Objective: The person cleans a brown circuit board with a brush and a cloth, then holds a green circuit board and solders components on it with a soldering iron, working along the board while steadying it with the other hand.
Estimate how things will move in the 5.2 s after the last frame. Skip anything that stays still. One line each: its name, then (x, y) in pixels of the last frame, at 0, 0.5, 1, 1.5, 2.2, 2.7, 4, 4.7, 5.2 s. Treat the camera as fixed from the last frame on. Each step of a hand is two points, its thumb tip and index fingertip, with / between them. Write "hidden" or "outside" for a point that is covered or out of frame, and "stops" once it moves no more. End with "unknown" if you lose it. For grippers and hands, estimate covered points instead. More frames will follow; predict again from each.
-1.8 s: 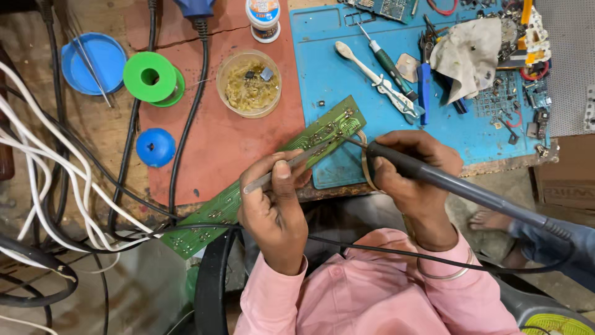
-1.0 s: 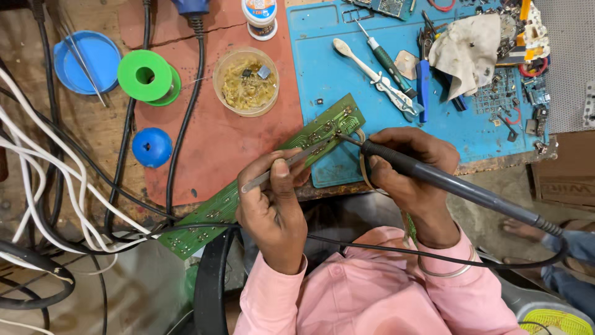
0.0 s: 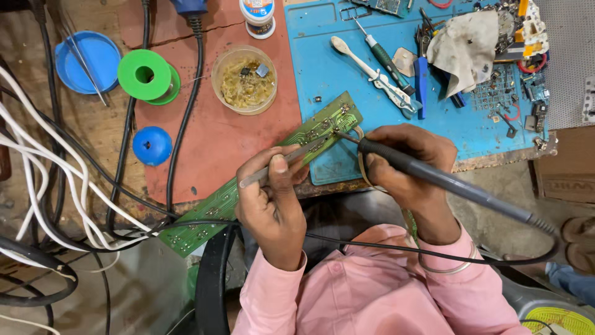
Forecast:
grey and black soldering iron: (444, 181) (448, 173) (428, 197) (428, 197) (441, 187) (452, 171) (432, 200) stops
right hand: (373, 154)/(374, 137) (373, 151)/(377, 134) (363, 159)/(368, 143) (362, 161)/(369, 144) (369, 155)/(372, 137) (375, 154)/(375, 134) (367, 163)/(374, 146) stops

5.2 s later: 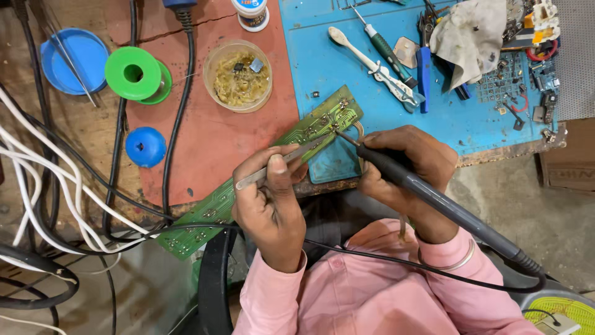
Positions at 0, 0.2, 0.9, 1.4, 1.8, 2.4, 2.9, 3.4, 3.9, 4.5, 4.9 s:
grey and black soldering iron: (432, 196) (434, 197) (433, 196) (421, 201) (424, 202) (423, 197) (417, 194) (415, 195) (429, 190) (420, 191) (424, 189)
right hand: (365, 159)/(373, 141) (366, 157)/(376, 139) (364, 155)/(372, 138) (357, 157)/(372, 141) (359, 157)/(372, 142) (362, 155)/(372, 137) (352, 154)/(366, 136) (350, 155)/(365, 136) (359, 152)/(372, 135) (354, 154)/(363, 136) (356, 149)/(368, 133)

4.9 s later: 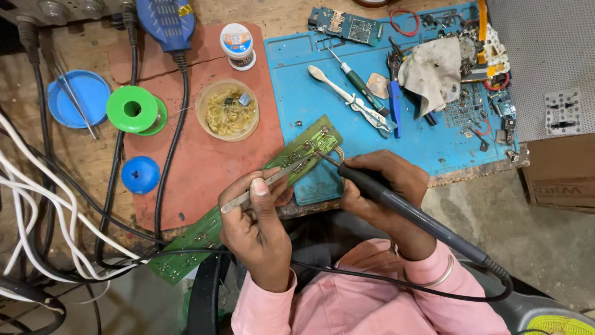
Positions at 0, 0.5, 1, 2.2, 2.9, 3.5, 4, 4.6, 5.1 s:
long green circuit board: (244, 199) (244, 199) (244, 199) (241, 191) (241, 194) (274, 173) (329, 173) (335, 192) (337, 213)
grey and black soldering iron: (407, 211) (404, 211) (400, 199) (403, 200) (403, 206) (449, 202) (381, 212) (407, 215) (415, 291)
flat steel tweezers: (266, 183) (238, 187) (195, 145) (219, 132) stops
left hand: (261, 187)/(259, 176) (234, 191)/(233, 177) (207, 157)/(199, 138) (298, 164)/(276, 131) (302, 151)/(284, 137) (284, 152)/(269, 147) (291, 148)/(278, 134) (278, 175)/(304, 169) (257, 197)/(295, 183)
right hand: (342, 175)/(352, 160) (348, 175)/(353, 160) (343, 168)/(349, 152) (342, 169)/(349, 152) (340, 172)/(348, 158) (414, 174)/(416, 153) (338, 180)/(349, 152) (365, 200)/(368, 175) (357, 263)/(380, 228)

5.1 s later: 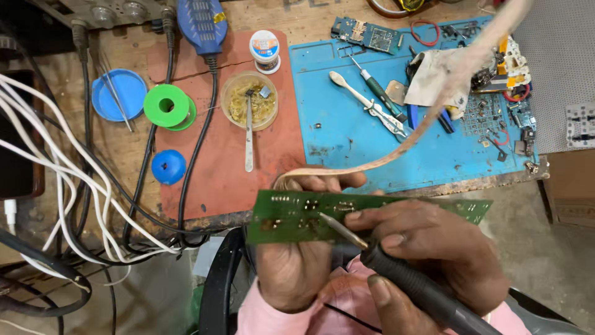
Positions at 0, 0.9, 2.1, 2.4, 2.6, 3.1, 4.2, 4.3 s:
long green circuit board: (358, 214) (364, 163) (358, 163) stops
grey and black soldering iron: (432, 296) (418, 207) (433, 201) stops
left hand: (280, 196)/(316, 185) (284, 190)/(301, 184) (263, 190)/(295, 157) (262, 190)/(290, 164) (262, 190)/(290, 159) (263, 192)/(293, 158) (264, 194)/(289, 170) (265, 198)/(290, 171)
right hand: (374, 265)/(399, 232) (348, 190)/(354, 165) (350, 194)/(354, 169) (348, 195)/(353, 170) (349, 194)/(354, 171) (348, 194)/(353, 171) (348, 194)/(353, 166) (348, 194)/(353, 166)

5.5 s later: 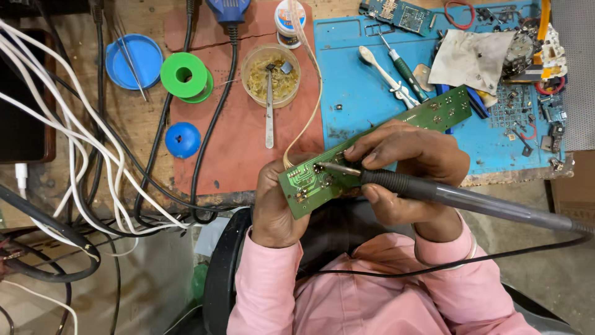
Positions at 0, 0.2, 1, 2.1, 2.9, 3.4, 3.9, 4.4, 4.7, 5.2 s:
long green circuit board: (376, 149) (376, 151) (460, 213) (377, 149) (378, 148) (378, 148) (378, 148) (377, 148) (377, 145) (380, 143)
grey and black soldering iron: (450, 195) (451, 196) (577, 175) (450, 196) (448, 197) (447, 197) (444, 202) (445, 202) (448, 198) (453, 195)
left hand: (294, 180)/(320, 160) (288, 184)/(326, 162) (445, 273)/(440, 251) (282, 182)/(322, 152) (279, 177)/(317, 144) (280, 175)/(310, 142) (281, 174)/(310, 146) (280, 176)/(306, 145) (302, 179)/(310, 167) (313, 180)/(318, 159)
right hand: (365, 183)/(373, 159) (366, 185)/(372, 161) outside/(580, 171) (361, 184)/(374, 162) (359, 181)/(373, 161) (359, 180)/(371, 159) (357, 183)/(368, 161) (360, 187)/(371, 165) (361, 180)/(373, 159) (371, 178)/(381, 152)

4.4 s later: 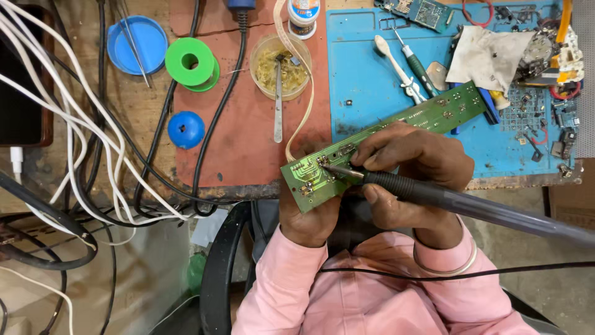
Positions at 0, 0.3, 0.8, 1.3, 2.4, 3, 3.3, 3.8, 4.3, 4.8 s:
long green circuit board: (384, 144) (384, 141) (388, 139) (388, 143) (384, 143) (385, 145) (385, 144) (384, 143) (387, 140) (383, 132)
grey and black soldering iron: (454, 202) (457, 198) (462, 194) (464, 194) (456, 191) (452, 191) (455, 192) (455, 193) (461, 191) (395, 170)
left hand: (282, 169)/(310, 139) (305, 172)/(314, 161) (316, 174)/(322, 153) (288, 175)/(326, 141) (284, 168)/(321, 143) (286, 165)/(321, 146) (286, 167)/(319, 141) (287, 167)/(321, 144) (288, 164)/(324, 139) (255, 173)/(256, 151)
right hand: (366, 183)/(378, 161) (367, 176)/(381, 155) (378, 175)/(389, 149) (373, 182)/(387, 157) (371, 179)/(378, 156) (369, 176)/(377, 153) (370, 178)/(379, 154) (368, 177)/(378, 154) (388, 160)/(403, 125) (347, 160)/(365, 112)

